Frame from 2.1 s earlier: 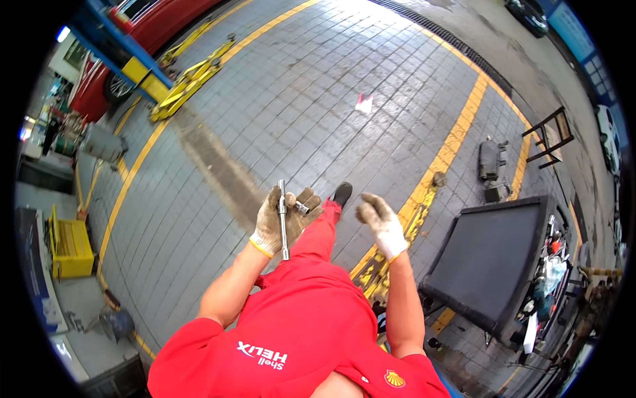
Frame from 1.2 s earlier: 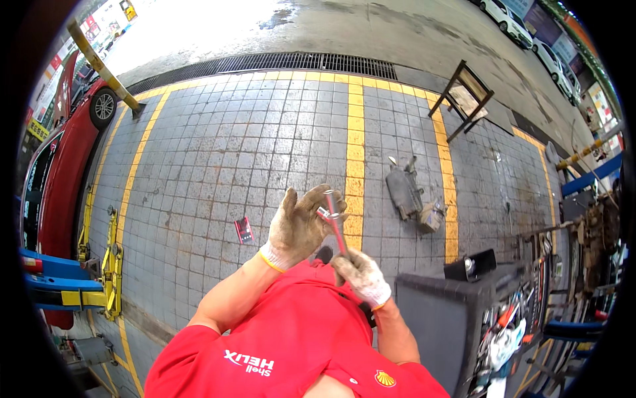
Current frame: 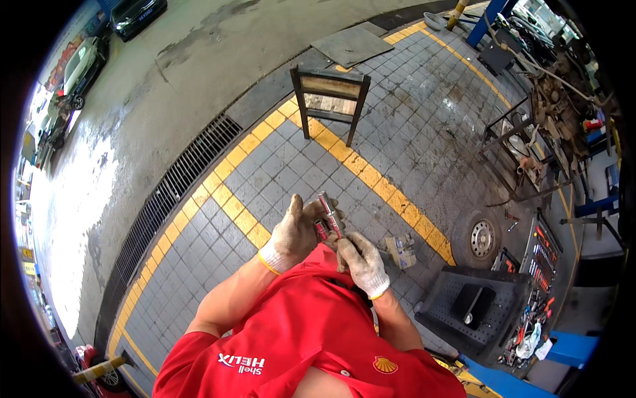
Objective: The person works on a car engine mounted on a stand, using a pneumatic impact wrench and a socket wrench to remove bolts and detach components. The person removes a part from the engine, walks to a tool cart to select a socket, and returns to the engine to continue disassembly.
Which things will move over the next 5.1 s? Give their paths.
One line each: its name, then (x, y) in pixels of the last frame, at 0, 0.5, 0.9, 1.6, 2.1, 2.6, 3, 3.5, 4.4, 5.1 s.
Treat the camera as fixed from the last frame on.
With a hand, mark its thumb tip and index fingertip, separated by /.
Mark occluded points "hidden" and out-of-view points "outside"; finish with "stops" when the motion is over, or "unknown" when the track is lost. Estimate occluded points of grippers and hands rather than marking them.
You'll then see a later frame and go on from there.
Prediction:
chrome extension bar with sockets: (332, 217) (370, 102) (409, 72) (466, 62) (458, 36) (444, 16) (457, 19) (472, 21) (489, 26) (537, 62)
short chrome socket: (321, 229) (357, 95) (397, 63) hidden hidden (434, 11) (441, 6) (463, 17) hidden hidden
left hand: (291, 195)/(335, 204) (337, 67)/(369, 85) (398, 48)/(413, 63) (463, 52)/(465, 63) (453, 29)/(459, 38) (430, 3)/(441, 13) outside/(446, 8) (468, 16)/(469, 22) (491, 27)/(489, 28) (502, 46)/(500, 47)
right hand: (343, 241)/(336, 248) (370, 121)/(379, 122) (409, 89)/(409, 94) (471, 63)/(458, 68) (463, 37)/(452, 39) (446, 13)/(441, 19) (459, 17)/(454, 22) (472, 19)/(467, 21) (486, 23)/(484, 24) (537, 61)/(536, 62)

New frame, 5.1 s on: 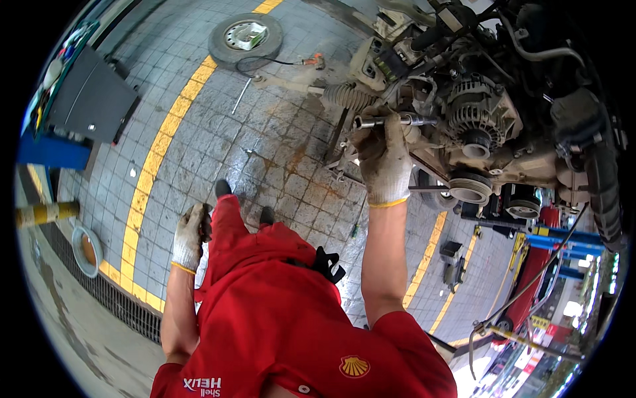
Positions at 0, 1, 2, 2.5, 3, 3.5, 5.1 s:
chrome extension bar with sockets: (395, 121) (377, 186) (395, 196) (387, 192) (388, 177) hidden hidden
short chrome socket: hidden (408, 115) (416, 120) (419, 122) (423, 122) (405, 108) (257, 94)
left hand: (198, 203)/(208, 211) (402, 120)/(410, 109) (410, 122)/(421, 115) (413, 124)/(421, 113) (417, 126)/(426, 116) (409, 120)/(411, 105) (271, 98)/(265, 101)
right hand: (395, 118)/(378, 110) (375, 183)/(372, 176) (395, 194)/(389, 186) (388, 188)/(382, 185) (388, 173)/(383, 171) (392, 163)/(378, 165) (394, 186)/(387, 185)

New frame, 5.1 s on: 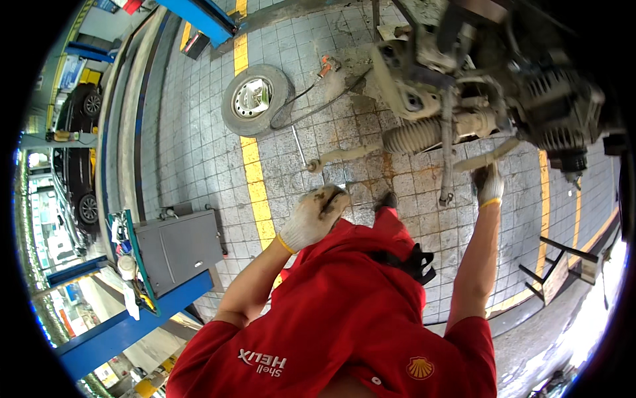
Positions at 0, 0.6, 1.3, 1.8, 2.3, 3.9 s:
short chrome socket: (329, 203) hidden hidden (227, 114) hidden hidden
black impact wrench: (455, 40) (455, 40) (436, 30) (375, 155) (399, 147) (310, 265)
steel socket: hidden hidden hidden (303, 81) (333, 82) hidden
left hand: (344, 200)/(340, 199) (265, 181)/(269, 188) (248, 176)/(254, 176) (210, 75)/(257, 113) (318, 42)/(352, 75) (444, 41)/(441, 40)
right hand: (493, 158)/(486, 160) (452, 232)/(451, 232) (441, 8)/(460, 6) (307, 162)/(332, 121) (350, 157)/(358, 121) (299, 228)/(324, 245)

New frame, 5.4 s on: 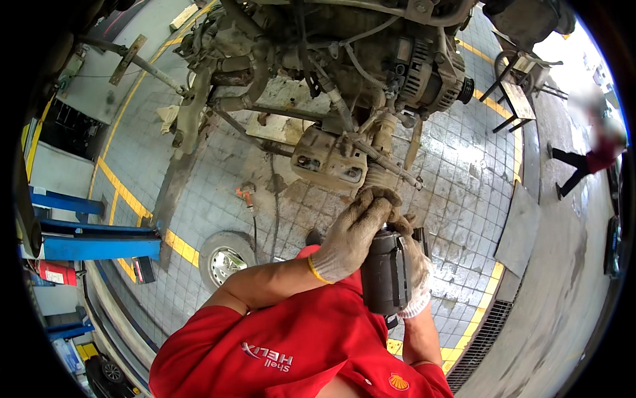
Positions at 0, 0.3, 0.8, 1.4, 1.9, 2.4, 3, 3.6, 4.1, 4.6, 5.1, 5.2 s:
short chrome socket: hidden (416, 179) (438, 69) (440, 64) (440, 68) (434, 74) (427, 131) (409, 122) (417, 132) stops
black impact wrench: (388, 271) (408, 230) (430, 126) (431, 121) (430, 123) (422, 132) (419, 182) (401, 159) (408, 170) stops
left hand: (384, 203)/(395, 201) (410, 162)/(426, 163) (427, 66)/(445, 83) (435, 63)/(449, 74) (435, 61)/(453, 75) (432, 59)/(450, 73) (408, 72)/(420, 93) (402, 116)/(406, 126) (414, 123)/(419, 133) (419, 123)/(426, 134) (416, 115)/(426, 125) (416, 114)/(425, 123)
right hand: (381, 256)/(393, 225) (395, 229)/(413, 200) (419, 144)/(453, 107) (406, 133)/(426, 102) (403, 132)/(425, 103) (404, 145)/(425, 116) (401, 191)/(429, 157) (398, 171)/(426, 137) (399, 177)/(431, 147) (393, 172)/(415, 144) (392, 184)/(427, 151) (391, 186)/(430, 150)

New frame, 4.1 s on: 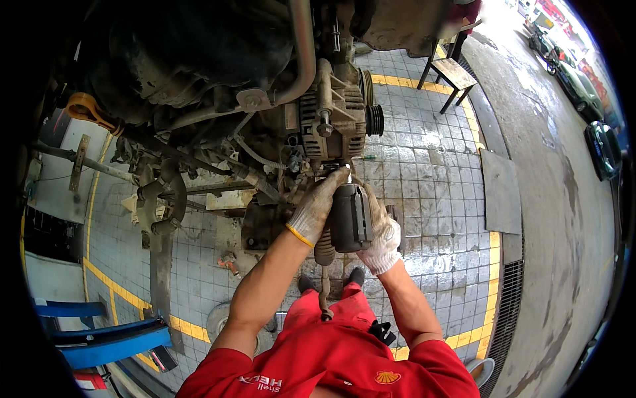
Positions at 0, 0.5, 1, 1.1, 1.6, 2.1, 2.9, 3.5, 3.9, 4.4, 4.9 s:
short chrome socket: (349, 176) (347, 177) (345, 178) (345, 177) (350, 178) (353, 178) (330, 186) (325, 178) stops
black impact wrench: (351, 217) (352, 217) (349, 222) (350, 221) (354, 223) (364, 222) (339, 228) (330, 213) (325, 214) (328, 212) (329, 210)
left hand: (341, 169)/(350, 176) (345, 168)/(357, 176) (340, 162)/(353, 167) (340, 160)/(352, 166) (341, 162)/(356, 167) (346, 158)/(363, 165) (292, 158)/(308, 163) (316, 168)/(326, 172) (313, 169)/(323, 171) (316, 168)/(330, 173) (318, 164)/(330, 169)
right hand: (346, 226)/(368, 185) (337, 225)/(350, 189) (341, 235)/(363, 191) (341, 238)/(366, 190) (342, 232)/(364, 194) (349, 232)/(359, 202) (332, 249)/(354, 194) (327, 231)/(347, 181) (320, 234)/(346, 180) (327, 222)/(345, 179) (319, 225)/(342, 181)

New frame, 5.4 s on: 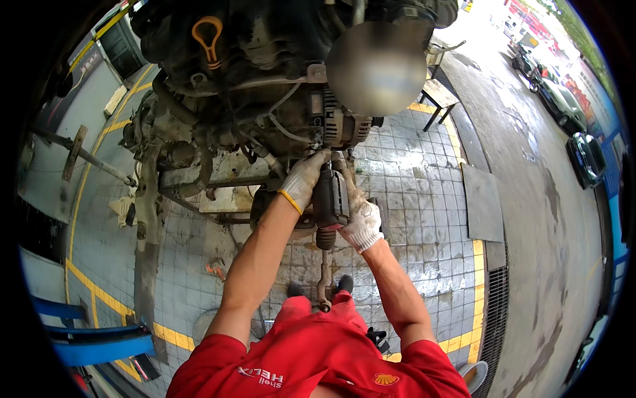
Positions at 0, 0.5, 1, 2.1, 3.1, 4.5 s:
short chrome socket: (329, 164) (321, 164) (313, 165) (421, 174) hidden hidden
black impact wrench: (331, 199) (320, 199) (311, 203) (427, 206) (390, 59) (284, 68)
left hand: (327, 149)/(334, 155) (319, 149)/(327, 153) (305, 146)/(312, 152) (298, 156)/(283, 157) (298, 145)/(284, 143) (302, 191)/(285, 180)
right hand: (323, 221)/(347, 171) (324, 222)/(338, 172) (336, 212)/(333, 175) (421, 212)/(426, 192) (383, 56)/(379, 56) (270, 82)/(260, 83)

